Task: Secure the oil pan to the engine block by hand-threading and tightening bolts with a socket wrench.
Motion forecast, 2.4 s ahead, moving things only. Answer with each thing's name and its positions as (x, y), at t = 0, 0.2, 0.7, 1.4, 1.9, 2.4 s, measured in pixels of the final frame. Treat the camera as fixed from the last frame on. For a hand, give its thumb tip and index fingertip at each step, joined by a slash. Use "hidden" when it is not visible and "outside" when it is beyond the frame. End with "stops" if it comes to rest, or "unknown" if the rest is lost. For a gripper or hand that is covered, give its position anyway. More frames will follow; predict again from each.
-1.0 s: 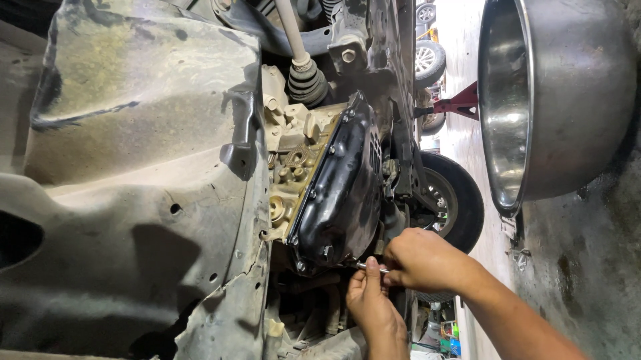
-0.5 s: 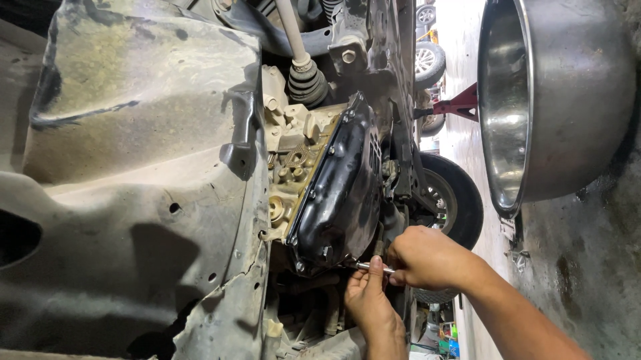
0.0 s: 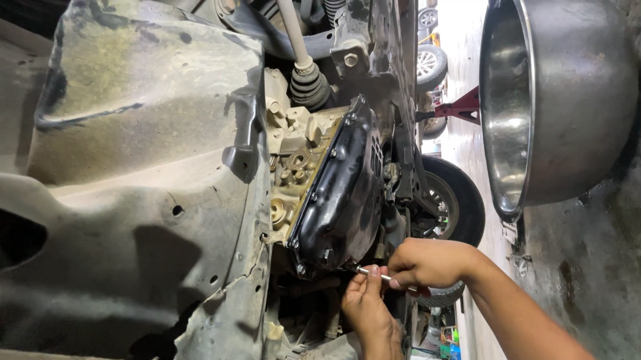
chrome socket wrench with extension: (384, 277) (386, 267) (397, 248) (394, 246) stops
left hand: (373, 268)/(374, 268) (383, 262)/(386, 261) (383, 244)/(397, 242) (383, 236)/(388, 243) (387, 236)/(392, 245) (381, 241)/(384, 241)
right hand: (394, 283)/(407, 286) (403, 278)/(418, 280) (407, 254)/(414, 245) (404, 256)/(416, 242) (401, 265)/(415, 248) (394, 257)/(412, 254)

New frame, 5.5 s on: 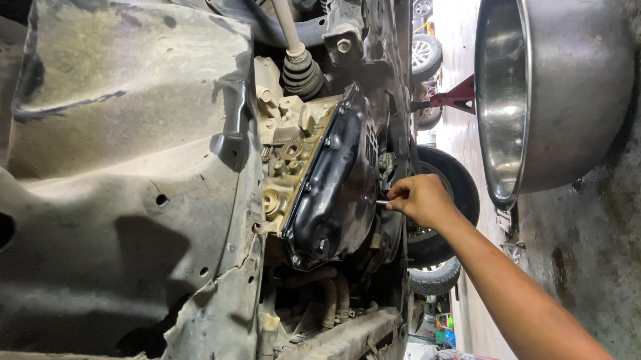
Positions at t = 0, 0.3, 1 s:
chrome socket wrench with extension: (387, 202) (394, 206) (411, 216)
right hand: (390, 205)/(390, 195) (389, 207)/(391, 198) (417, 227)/(415, 210)

